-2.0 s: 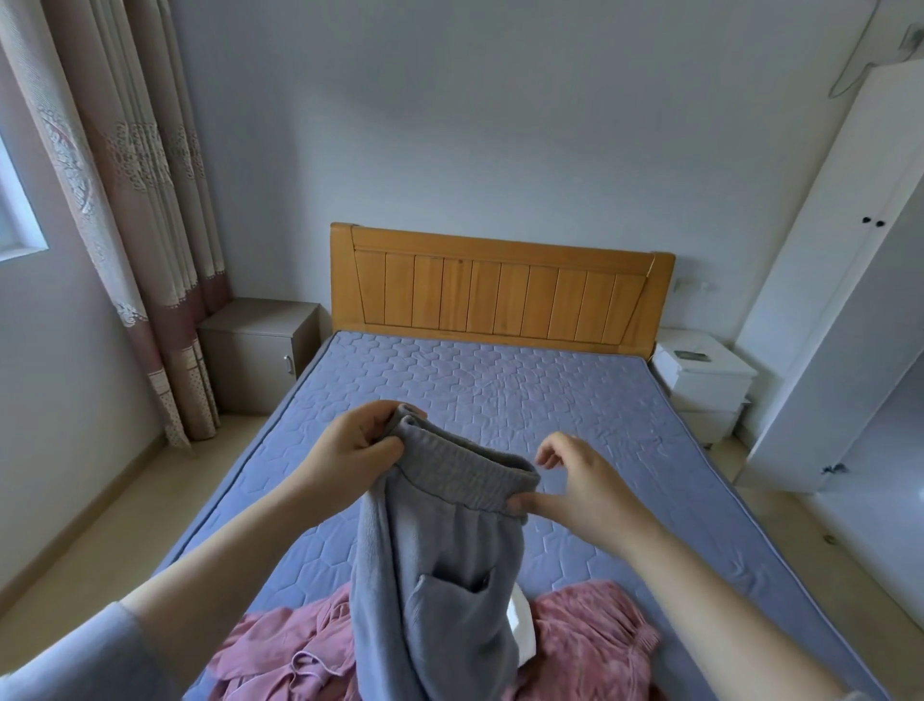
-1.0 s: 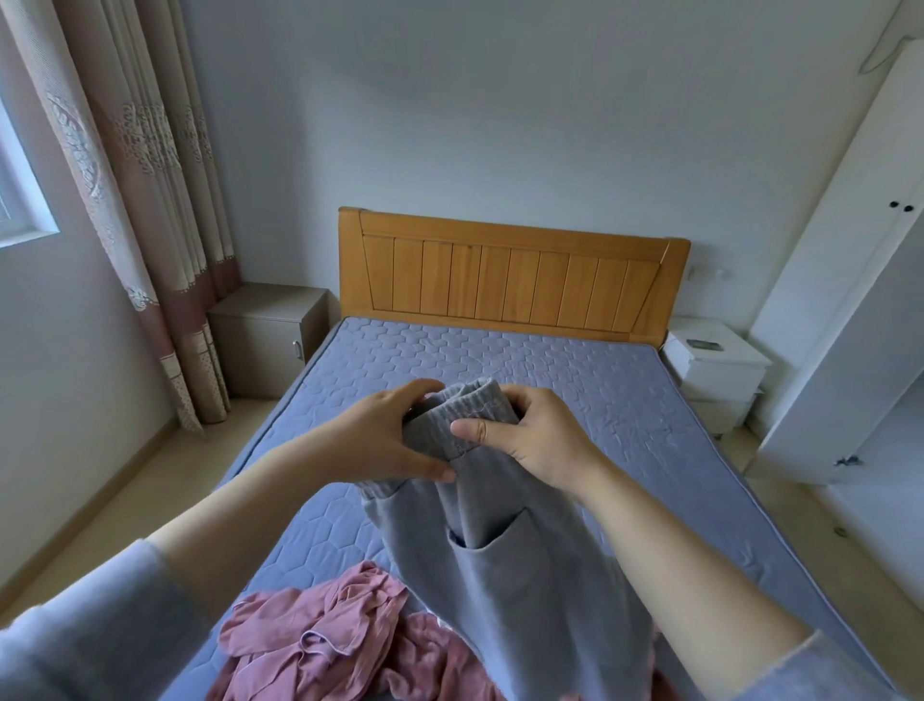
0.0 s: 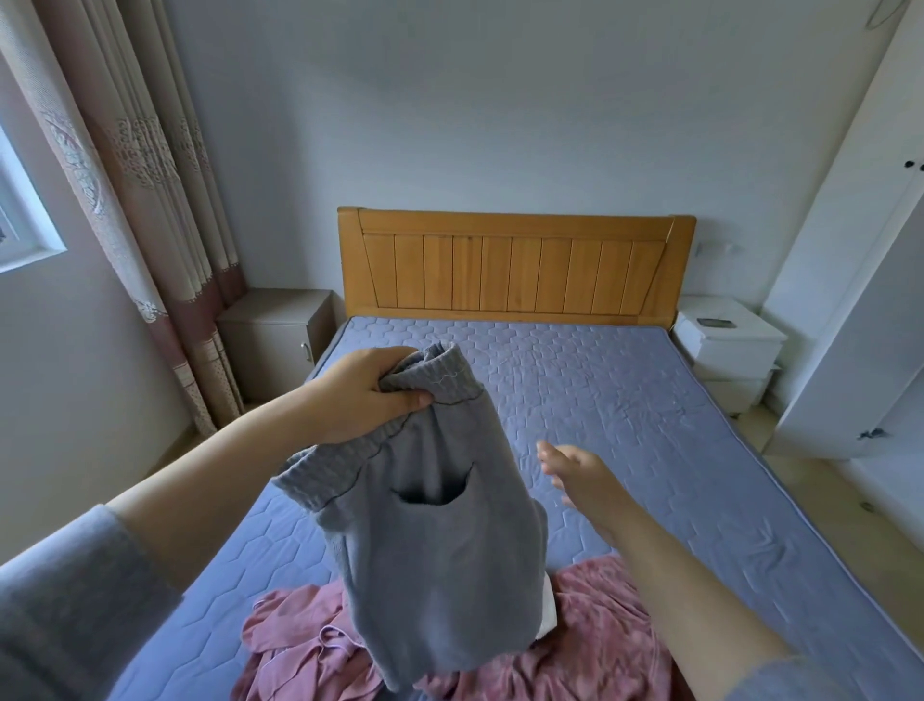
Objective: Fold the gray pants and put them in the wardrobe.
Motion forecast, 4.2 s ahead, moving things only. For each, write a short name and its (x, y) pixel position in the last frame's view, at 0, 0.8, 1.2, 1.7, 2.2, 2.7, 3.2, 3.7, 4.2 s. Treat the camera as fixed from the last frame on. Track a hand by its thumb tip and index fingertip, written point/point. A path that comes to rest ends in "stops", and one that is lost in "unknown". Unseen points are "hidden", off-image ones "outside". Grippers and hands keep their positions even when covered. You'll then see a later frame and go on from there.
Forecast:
gray sweatpants: (436, 528) (437, 546) (521, 614) outside outside outside outside outside outside
left hand: (428, 396)/(414, 395) (392, 401)/(384, 394) (423, 541)/(424, 526) outside outside outside outside outside outside
right hand: (541, 441)/(547, 480) (567, 511)/(567, 508) (679, 542)/(680, 541) outside outside outside outside outside outside

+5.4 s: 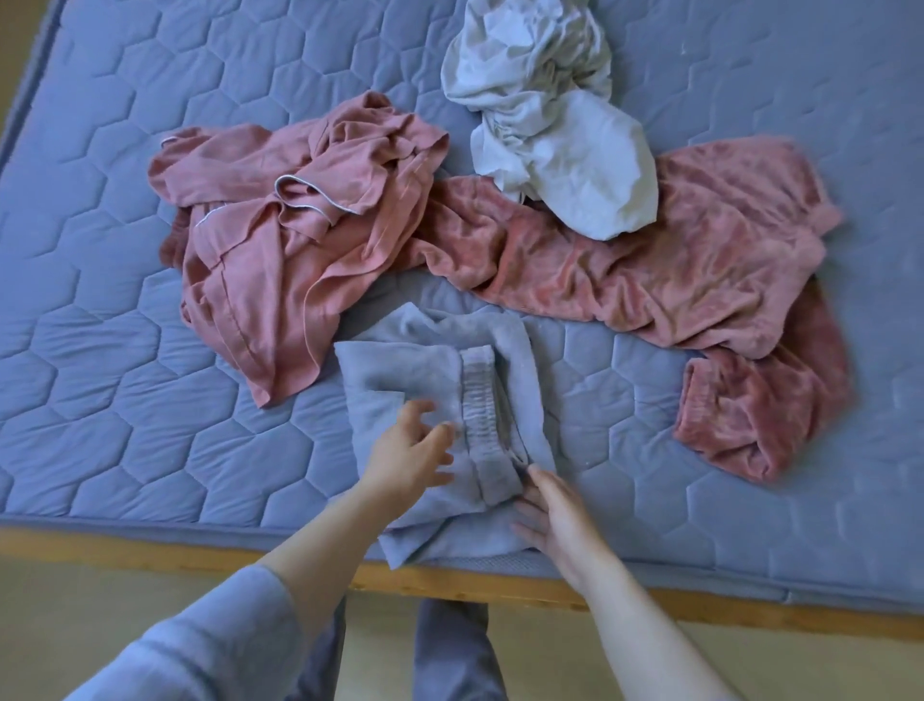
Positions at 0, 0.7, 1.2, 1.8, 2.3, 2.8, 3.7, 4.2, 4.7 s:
left hand: (443, 426)/(433, 406) (411, 537)/(407, 492) (426, 489)/(408, 481) (394, 532)/(385, 495) (381, 534)/(364, 512) (411, 545)/(394, 478) (388, 558)/(382, 578) (398, 486)/(375, 495) (427, 424)/(406, 422)
right hand: (529, 468)/(518, 463) (511, 487)/(500, 486) (498, 444)/(510, 450) (503, 449)/(501, 438) (524, 442)/(521, 433) (519, 412)/(514, 408) (523, 403)/(522, 399) (541, 461)/(553, 449) (507, 459)/(540, 441)

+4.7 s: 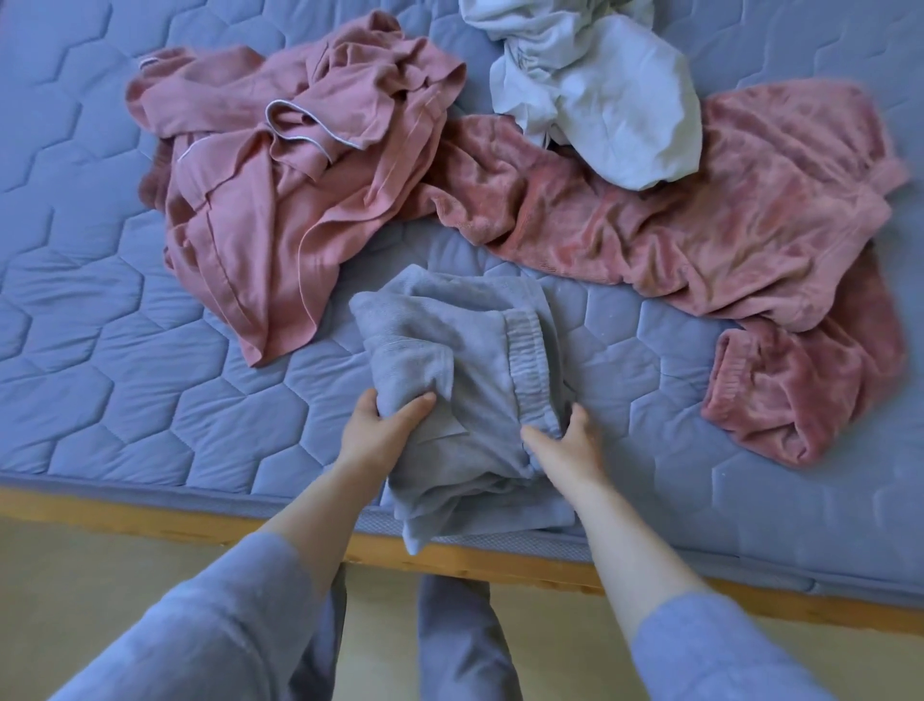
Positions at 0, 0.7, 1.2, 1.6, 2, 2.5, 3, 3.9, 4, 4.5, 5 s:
gray sweatpants: (465, 405) (523, 333) hidden hidden hidden hidden hidden hidden hidden hidden hidden
left hand: (432, 389)/(409, 388) (431, 230)/(407, 206) unknown
right hand: (519, 431)/(555, 414) (655, 300)/(661, 280) unknown

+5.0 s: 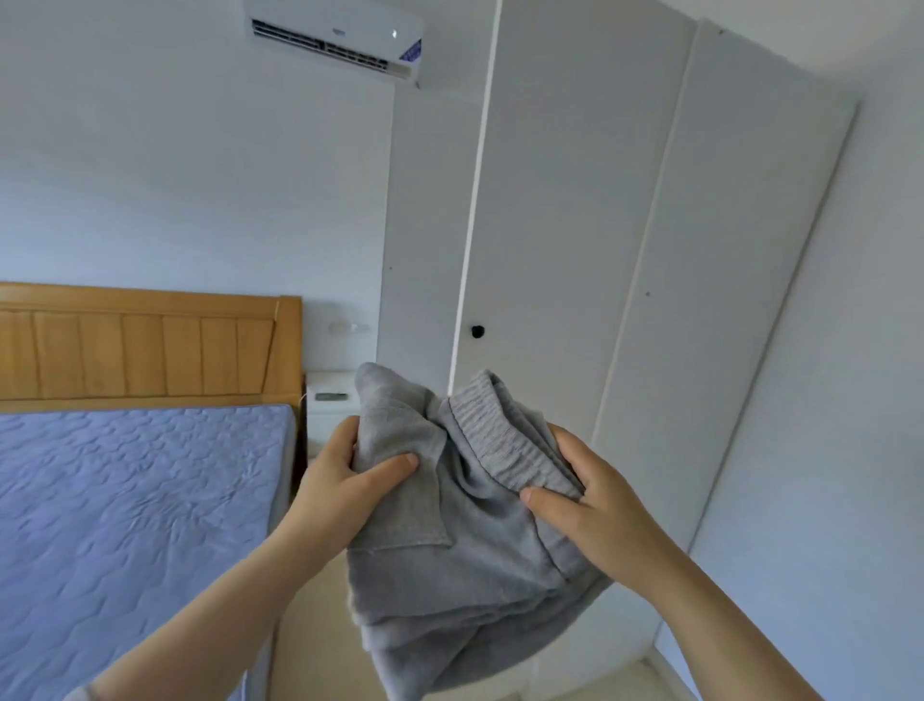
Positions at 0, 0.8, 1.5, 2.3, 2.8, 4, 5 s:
gray sweatpants: (462, 523) (304, 372) (312, 308) (396, 278) (442, 264) (548, 234) (583, 262)
left hand: (417, 453)/(395, 426) (271, 340)/(256, 325) (290, 286)/(278, 275) (384, 260)/(379, 255) (434, 246)/(434, 241) (547, 210)/(546, 204) (580, 250)/(579, 247)
right hand: (520, 485)/(519, 419) (335, 348)/(329, 314) (332, 291)/(329, 267) (413, 265)/(413, 246) (459, 254)/(458, 234) (553, 214)/(563, 195) (590, 253)/(595, 255)

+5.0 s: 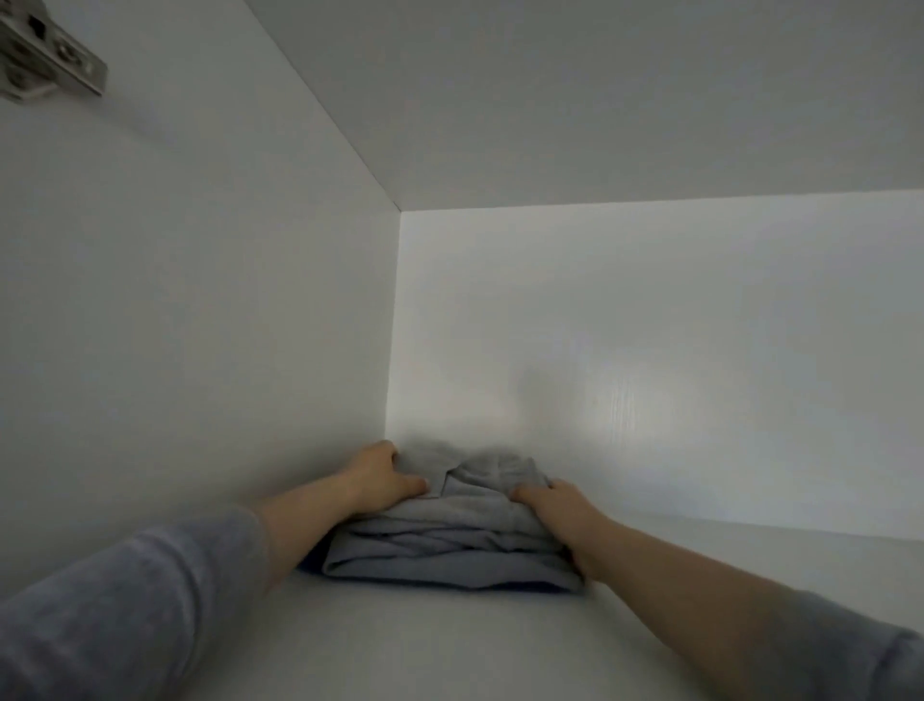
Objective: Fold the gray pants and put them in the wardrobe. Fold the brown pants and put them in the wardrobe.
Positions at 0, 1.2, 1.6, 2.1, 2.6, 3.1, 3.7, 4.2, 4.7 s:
gray sweatpants: (459, 523) (438, 524) (442, 527) (442, 527) (459, 522) (465, 532) (465, 532) hidden hidden
left hand: (430, 479)/(398, 461) (414, 475)/(385, 452) (438, 505)/(433, 469) (437, 502)/(433, 480) (460, 507)/(444, 484) (465, 548)/(452, 547) outside unknown
right hand: (505, 498)/(502, 496) (496, 459)/(487, 482) (491, 471)/(494, 424) (495, 478)/(512, 468) (534, 450)/(540, 443) (532, 477)/(529, 473) unknown

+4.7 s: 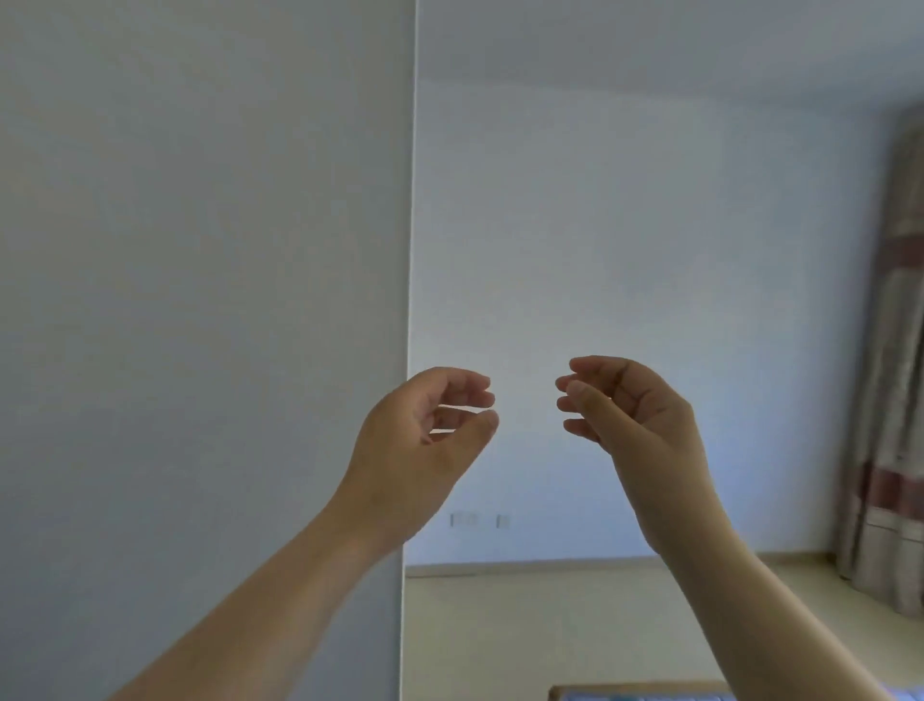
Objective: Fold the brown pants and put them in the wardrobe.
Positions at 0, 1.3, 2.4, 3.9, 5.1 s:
left hand: (495, 414)/(496, 388) (765, 525)/(766, 511) (661, 462)/(664, 456) (643, 428)/(647, 425) (771, 442)/(774, 437)
right hand: (575, 388)/(572, 369) (845, 550)/(843, 539) (696, 469)/(698, 466) (661, 440)/(665, 439) (778, 456)/(781, 454)

